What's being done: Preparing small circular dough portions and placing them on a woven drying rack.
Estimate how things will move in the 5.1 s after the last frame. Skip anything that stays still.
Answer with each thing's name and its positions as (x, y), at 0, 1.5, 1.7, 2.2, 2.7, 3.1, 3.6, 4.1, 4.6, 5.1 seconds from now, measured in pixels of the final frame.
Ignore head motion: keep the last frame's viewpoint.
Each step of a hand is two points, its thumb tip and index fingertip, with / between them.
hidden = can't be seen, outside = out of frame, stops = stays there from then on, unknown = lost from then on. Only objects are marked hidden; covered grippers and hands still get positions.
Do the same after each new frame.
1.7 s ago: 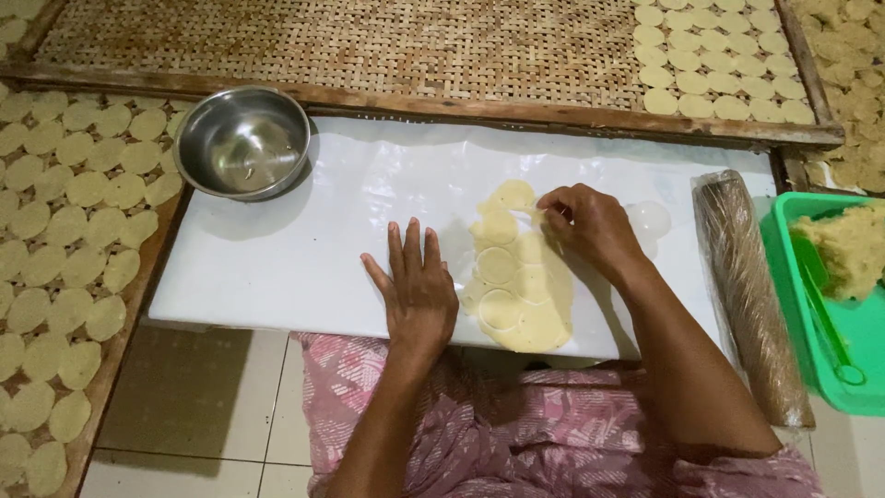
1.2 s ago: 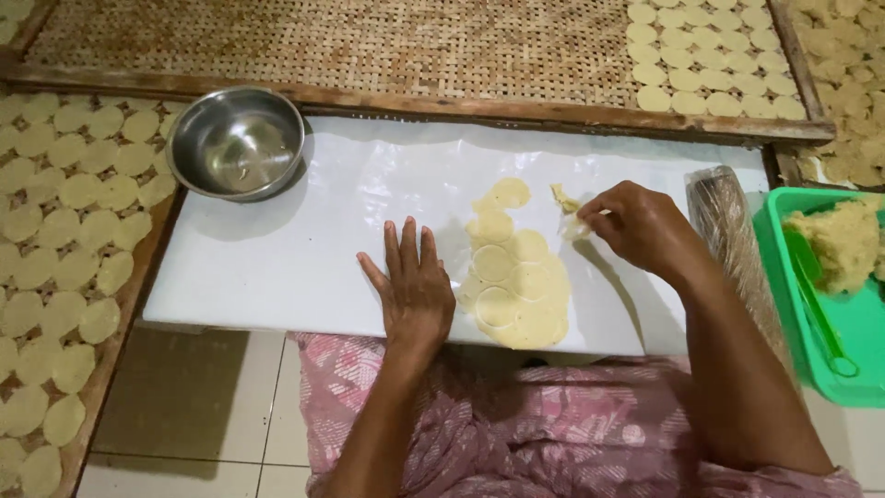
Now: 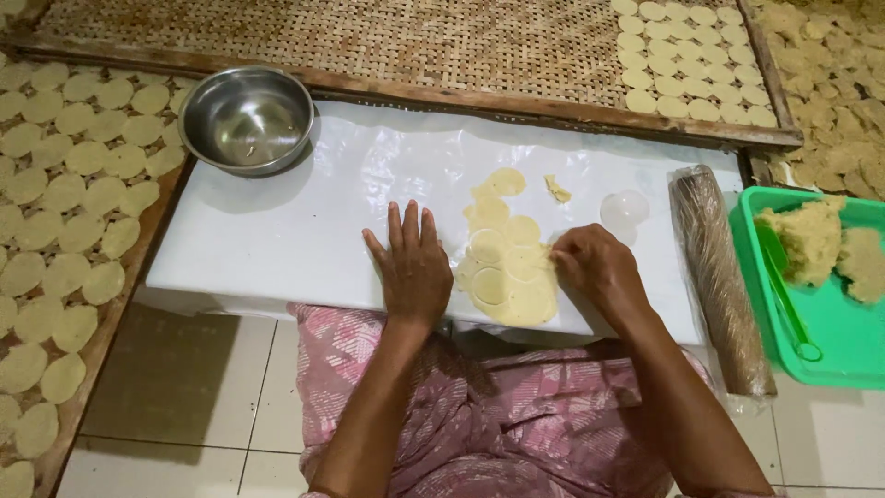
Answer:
strip of dough trimming: (548, 279) (567, 318) (590, 344) (601, 180) (560, 187) hidden hidden hidden hidden hidden
thin dough scrap: hidden hidden hidden hidden hidden (483, 308) (462, 295) (440, 282) (417, 268) (454, 180)
left hand: (436, 244)/(422, 214) (437, 245)/(422, 214) (436, 245)/(421, 214) (438, 246)/(422, 214) (437, 243)/(422, 212) (431, 245)/(427, 211) (516, 338)/(521, 309) (505, 324)/(506, 314) (411, 270)/(412, 261) (435, 180)/(455, 155)
right hand: (557, 257)/(559, 254) (577, 334)/(569, 314) (600, 368)/(592, 337) (628, 202)/(610, 169) (571, 183)/(561, 176) (576, 259)/(563, 232) (593, 280)/(597, 254) (587, 282)/(596, 256) stops

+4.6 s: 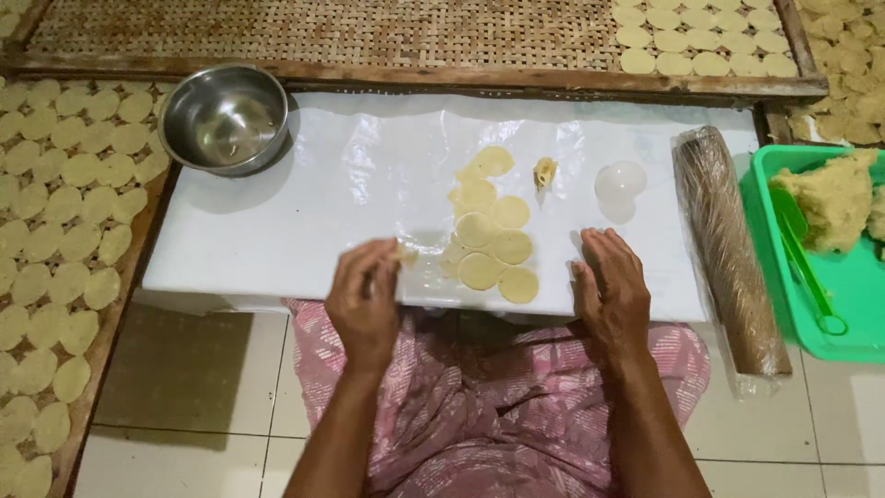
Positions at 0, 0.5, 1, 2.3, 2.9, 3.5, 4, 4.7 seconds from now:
thin dough scrap: (402, 255) (441, 162) hidden hidden hidden hidden hidden hidden
ragged dough scrap: (467, 176) (467, 176) hidden (470, 173) (435, 165) (418, 159) stops
left hand: (394, 258)/(394, 248) (420, 163)/(439, 135) (482, 173)/(465, 142) (470, 176)/(463, 171) (425, 170)/(433, 165) (442, 204)/(449, 187) (458, 225)/(452, 217) (427, 162)/(426, 164)

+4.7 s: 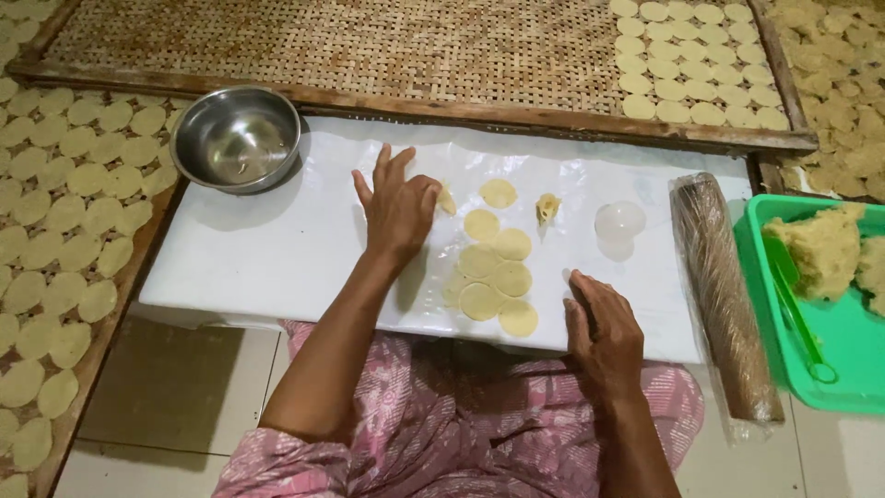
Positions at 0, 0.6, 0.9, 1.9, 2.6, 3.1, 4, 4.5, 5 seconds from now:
left hand: (436, 191)/(435, 193) (433, 196)/(447, 170) (434, 205)/(440, 193) (514, 285)/(493, 244) (516, 296)/(498, 252) (517, 288)/(494, 231) (513, 304)/(502, 249) (471, 309)/(480, 283) (476, 301)/(487, 284)

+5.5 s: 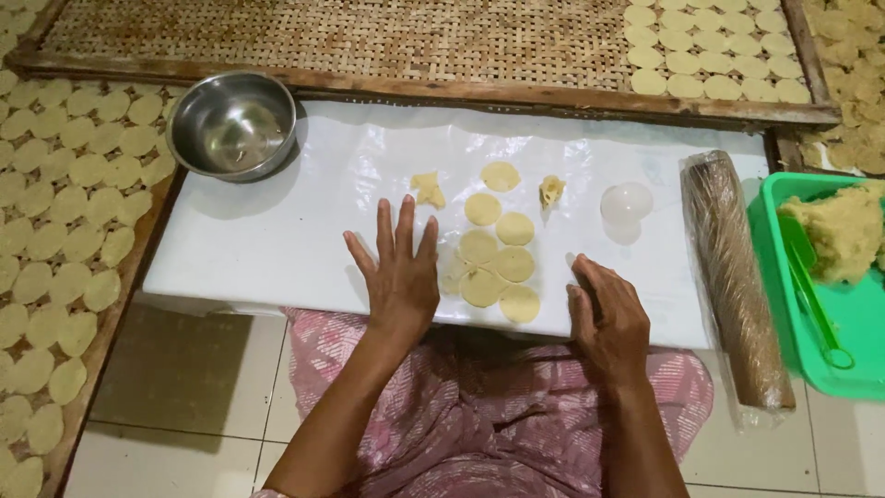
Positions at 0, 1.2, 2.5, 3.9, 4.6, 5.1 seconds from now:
left hand: (430, 258)/(433, 222) (451, 291)/(457, 278) (485, 261)/(480, 254) (449, 250)/(452, 244) (467, 262)/(466, 253) (419, 184)/(418, 185)
right hand: (574, 289)/(581, 259) (574, 286)/(582, 257) (572, 289)/(582, 258) (575, 290)/(584, 260) (578, 290)/(587, 260) (638, 279)/(652, 246)

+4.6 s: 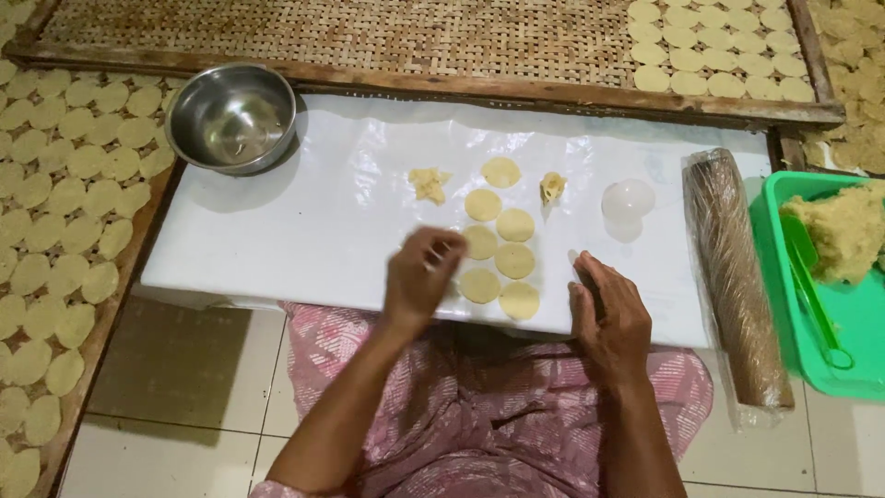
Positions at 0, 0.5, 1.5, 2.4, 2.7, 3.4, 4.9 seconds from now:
round dough disc: (519, 300) (519, 300) (519, 300) (524, 289) (564, 265) (601, 80) (566, 110)
left hand: (466, 257)/(464, 248) (418, 178)/(417, 178) (395, 235)/(405, 213) (402, 241)/(416, 219) (405, 240)/(417, 219) (403, 226)/(414, 205) (435, 224)/(443, 201)
right hand: (576, 286)/(586, 256) (637, 276)/(651, 244) (569, 294)/(565, 286) (538, 297)/(539, 286) (580, 269)/(581, 257) (621, 75)/(621, 76) (574, 98)/(570, 92)

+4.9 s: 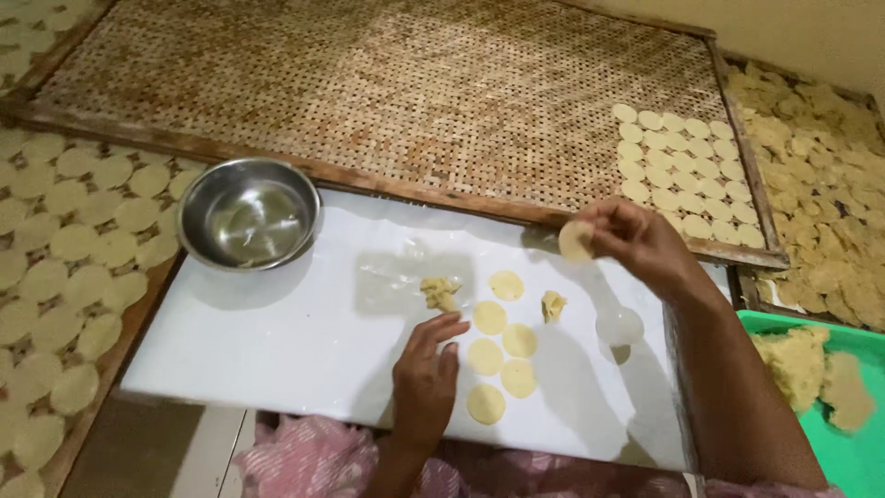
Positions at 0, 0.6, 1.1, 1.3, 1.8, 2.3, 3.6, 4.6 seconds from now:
round dough disc: (575, 241) (550, 321) (544, 328) (543, 328) (548, 327) (530, 326) (506, 320) (608, 193)
left hand: (449, 347)/(460, 325) (509, 346)/(504, 319) (506, 343)/(506, 330) (502, 340)/(502, 329) (461, 326)/(436, 330) (440, 313)/(428, 321) (452, 310)/(489, 295) (462, 326)/(464, 321)
right hand: (584, 233)/(578, 223) (570, 314)/(553, 297) (559, 322)/(545, 304) (558, 324)/(543, 306) (567, 319)/(551, 303) (553, 319)/(536, 302) (525, 316)/(513, 287) (625, 193)/(624, 184)

